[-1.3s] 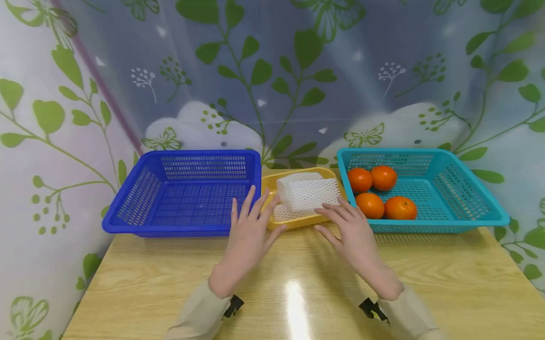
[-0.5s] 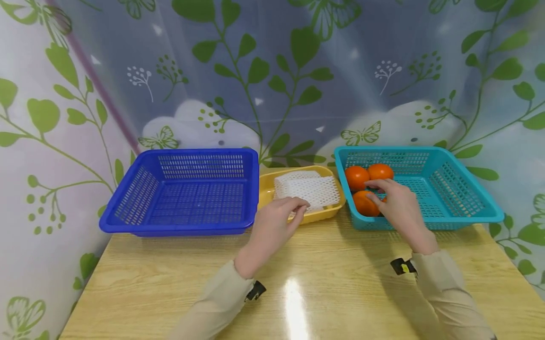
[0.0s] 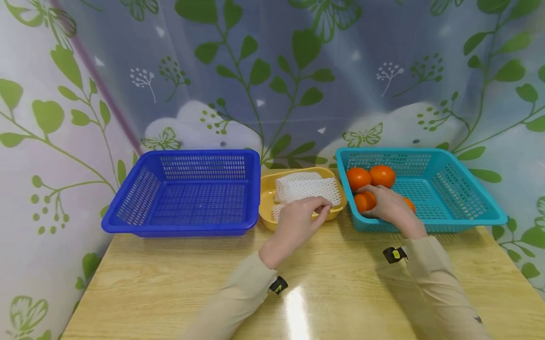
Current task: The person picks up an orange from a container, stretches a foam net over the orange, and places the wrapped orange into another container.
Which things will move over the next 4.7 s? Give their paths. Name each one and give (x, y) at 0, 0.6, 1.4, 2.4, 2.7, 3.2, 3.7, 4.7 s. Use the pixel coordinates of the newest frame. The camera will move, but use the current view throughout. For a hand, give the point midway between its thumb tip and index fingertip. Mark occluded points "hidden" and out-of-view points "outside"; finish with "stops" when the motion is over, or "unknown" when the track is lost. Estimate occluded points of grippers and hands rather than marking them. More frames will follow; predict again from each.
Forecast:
orange: (365, 201) (375, 193) (366, 197) (332, 204) (322, 219) (304, 238) (296, 251) (296, 259)
left hand: (328, 206) (331, 207) (362, 200) (330, 202) (320, 215) (303, 233) (295, 247) (296, 253)
right hand: (355, 200) (366, 189) (367, 189) (337, 201) (325, 215) (306, 234) (297, 246) (297, 255)

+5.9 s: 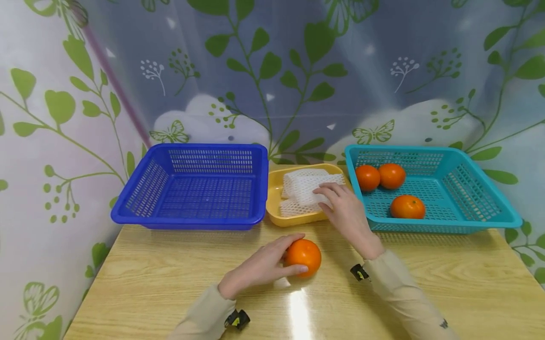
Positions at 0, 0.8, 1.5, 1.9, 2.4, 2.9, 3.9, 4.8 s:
white foam net: (317, 189) (330, 168) (326, 195) (316, 204) (310, 207) (319, 230) (310, 231) (301, 259)
left hand: (304, 247) (301, 237) (295, 209) (294, 208) (289, 202) (304, 205) (299, 211) (289, 235)
right hand: (315, 197) (337, 174) (338, 200) (327, 208) (328, 206) (314, 216) (322, 212) (317, 238)

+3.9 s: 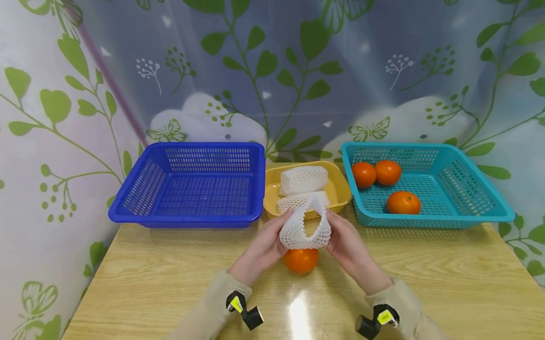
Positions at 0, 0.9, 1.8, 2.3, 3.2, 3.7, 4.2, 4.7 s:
orange: (301, 259) (301, 259) (301, 255) (300, 246) (302, 243) (299, 242) stops
white foam net: (306, 227) (298, 255) (299, 254) (300, 246) (302, 245) (299, 244) stops
left hand: (296, 208) (287, 233) (284, 236) (283, 227) (287, 223) (289, 222) (287, 225) (286, 234)
right hand: (319, 209) (314, 235) (312, 239) (309, 228) (310, 226) (311, 229) (308, 224) (309, 224)

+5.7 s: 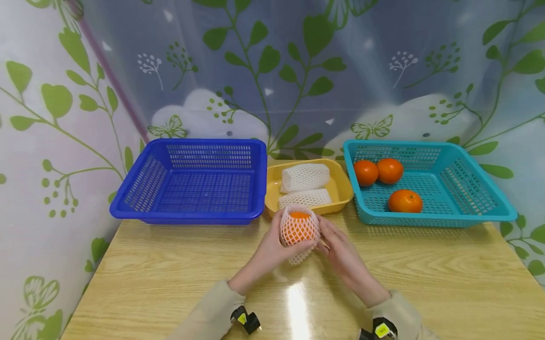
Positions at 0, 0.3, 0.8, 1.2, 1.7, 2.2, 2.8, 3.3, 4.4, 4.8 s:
orange: (299, 230) (295, 227) (295, 218) (249, 170) (239, 187) (240, 193) stops
orange: (405, 202) (405, 202) (405, 202) (405, 202) (405, 202) (405, 202) (405, 202) (405, 202) (392, 184) (363, 181)
white foam net: (299, 232) (295, 231) (294, 224) (249, 174) (239, 189) (241, 195) (240, 195) stops
left hand: (299, 221) (295, 216) (294, 210) (248, 165) (239, 179) (239, 185) (239, 179) (246, 172) (284, 183) (306, 197)
right hand: (315, 216) (307, 223) (306, 216) (306, 216) (304, 219) (312, 217) (366, 183) (391, 186) (381, 177) (359, 176)

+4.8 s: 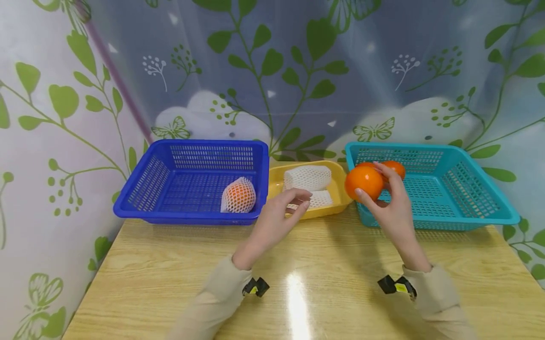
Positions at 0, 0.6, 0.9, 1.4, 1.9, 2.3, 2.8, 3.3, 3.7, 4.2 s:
orange: (364, 182) (324, 200) (317, 206) (306, 232) (300, 244) (300, 247) stops
white foam net: (308, 178) (308, 178) (308, 178) (308, 178) (308, 178) (308, 178) (308, 178) (308, 178) (301, 179) (312, 163)
left hand: (308, 198) (317, 196) (313, 202) (306, 227) (302, 239) (302, 240) (301, 240) (301, 242) (301, 241) (293, 218)
right hand: (360, 178) (327, 197) (321, 203) (306, 228) (301, 240) (301, 242) (312, 198) (304, 180) (305, 176) (320, 163)

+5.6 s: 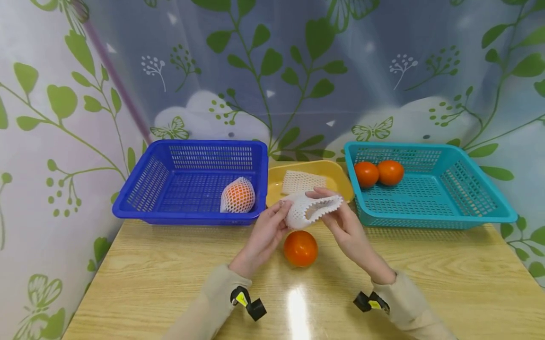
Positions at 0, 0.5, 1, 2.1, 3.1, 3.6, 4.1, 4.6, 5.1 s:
orange: (301, 248) (301, 248) (301, 248) (301, 248) (296, 239) (299, 237) (296, 237) (298, 236) (299, 234)
white foam net: (310, 209) (318, 226) (298, 224) (300, 246) (296, 239) (297, 237) (295, 238) (301, 237) (301, 237)
left hand: (291, 199) (302, 206) (301, 214) (288, 223) (285, 218) (285, 213) unknown
right hand: (316, 198) (309, 208) (312, 209) (313, 226) (308, 218) (306, 218) (305, 218) (313, 215) (315, 216)

